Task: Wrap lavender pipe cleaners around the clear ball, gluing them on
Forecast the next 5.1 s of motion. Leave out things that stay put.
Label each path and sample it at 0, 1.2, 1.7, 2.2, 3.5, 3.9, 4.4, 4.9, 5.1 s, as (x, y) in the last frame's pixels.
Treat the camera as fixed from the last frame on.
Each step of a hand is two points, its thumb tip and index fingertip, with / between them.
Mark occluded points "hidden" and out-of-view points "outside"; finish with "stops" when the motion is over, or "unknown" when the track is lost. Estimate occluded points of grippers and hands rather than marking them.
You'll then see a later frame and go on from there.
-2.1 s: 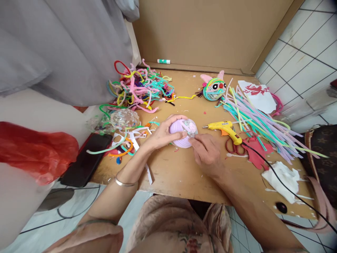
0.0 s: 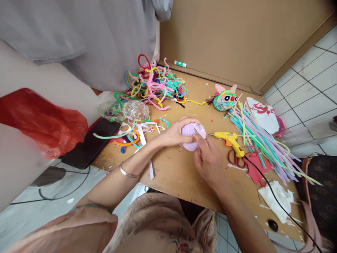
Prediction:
right hand: (200, 149)/(192, 134) (203, 150)/(197, 137) (203, 150)/(195, 138) (200, 149)/(194, 137) (201, 147)/(195, 134) (201, 146)/(195, 134) (202, 147)/(195, 135) (202, 147)/(196, 135) (202, 147)/(198, 132)

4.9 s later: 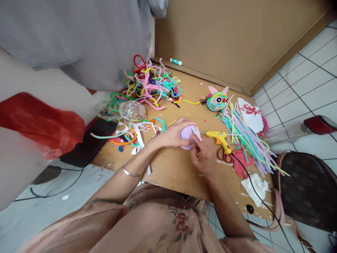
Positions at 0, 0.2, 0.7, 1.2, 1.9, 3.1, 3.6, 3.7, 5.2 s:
right hand: (194, 145)/(189, 135) (194, 145)/(191, 132) (194, 146)/(189, 136) (194, 146)/(193, 134) (198, 144)/(198, 139) (195, 142)/(200, 140) (196, 136)/(192, 134) (197, 137)/(192, 136) (197, 139)/(195, 130)

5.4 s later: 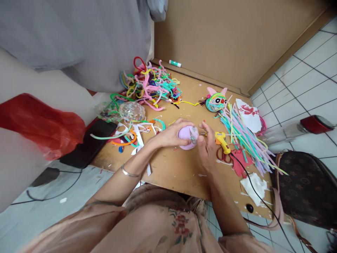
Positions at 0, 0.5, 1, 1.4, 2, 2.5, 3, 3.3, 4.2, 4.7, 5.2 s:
yellow hot glue gun: (220, 138) (220, 138) (220, 138) (220, 138) (219, 137) (227, 130) (220, 125) (216, 127) stops
left hand: (187, 143)/(196, 128) (188, 142)/(196, 128) (188, 142)/(196, 128) (187, 142)/(196, 128) (188, 140)/(192, 125) (187, 134)/(189, 121) (184, 135)/(188, 123) (185, 137)/(190, 126) (185, 139)/(191, 127) stops
right hand: (200, 137)/(202, 123) (196, 137)/(203, 121) (191, 138)/(205, 120) (191, 138)/(205, 120) (214, 140)/(225, 142) (223, 135)/(231, 136) (215, 130)/(219, 128) (211, 133)/(215, 131) stops

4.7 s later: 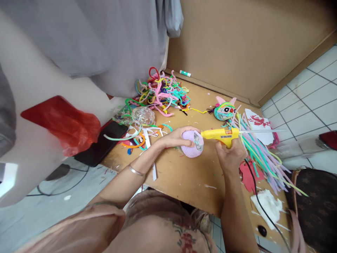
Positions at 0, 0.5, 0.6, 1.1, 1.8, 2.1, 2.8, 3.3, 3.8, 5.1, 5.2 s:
yellow hot glue gun: (224, 134) (224, 135) (224, 135) (225, 134) (224, 135) (224, 134) (224, 138) (227, 144) stops
right hand: (219, 142)/(223, 141) (220, 142)/(224, 142) (220, 142)/(224, 142) (221, 142)/(224, 143) (221, 142)/(224, 144) (221, 142)/(224, 142) (220, 141)/(226, 142) (217, 146)/(215, 143) (203, 144)/(199, 144) (201, 148)/(194, 144) (201, 148)/(194, 144)

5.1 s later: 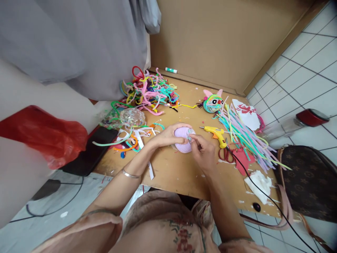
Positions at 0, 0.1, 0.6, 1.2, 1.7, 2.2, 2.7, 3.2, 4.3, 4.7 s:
left hand: (187, 142)/(191, 129) (187, 142)/(191, 129) (187, 142)/(192, 129) (186, 142)/(193, 130) (186, 140)/(188, 129) (186, 141)/(188, 130) (185, 140)/(189, 130) (187, 137)/(189, 131) (187, 136)/(189, 132) (186, 133)/(188, 131)

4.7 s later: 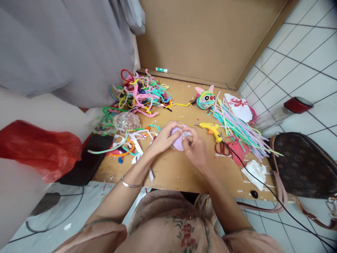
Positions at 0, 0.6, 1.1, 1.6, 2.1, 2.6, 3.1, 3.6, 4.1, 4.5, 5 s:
yellow hot glue gun: (213, 129) (213, 129) (213, 129) (213, 129) (210, 127) (210, 127) (222, 116) (212, 119) (207, 121) stops
left hand: (181, 131)/(183, 130) (181, 134)/(184, 130) (183, 150)/(185, 130) (183, 147)/(186, 129) (182, 145)/(181, 126) stops
right hand: (184, 138)/(181, 132) (184, 139)/(181, 130) (184, 139)/(182, 131) (184, 135)/(184, 129) (205, 130)/(215, 129) (208, 131)/(217, 130) (215, 124)/(221, 122) (208, 127)/(212, 126) (205, 129)/(210, 129) stops

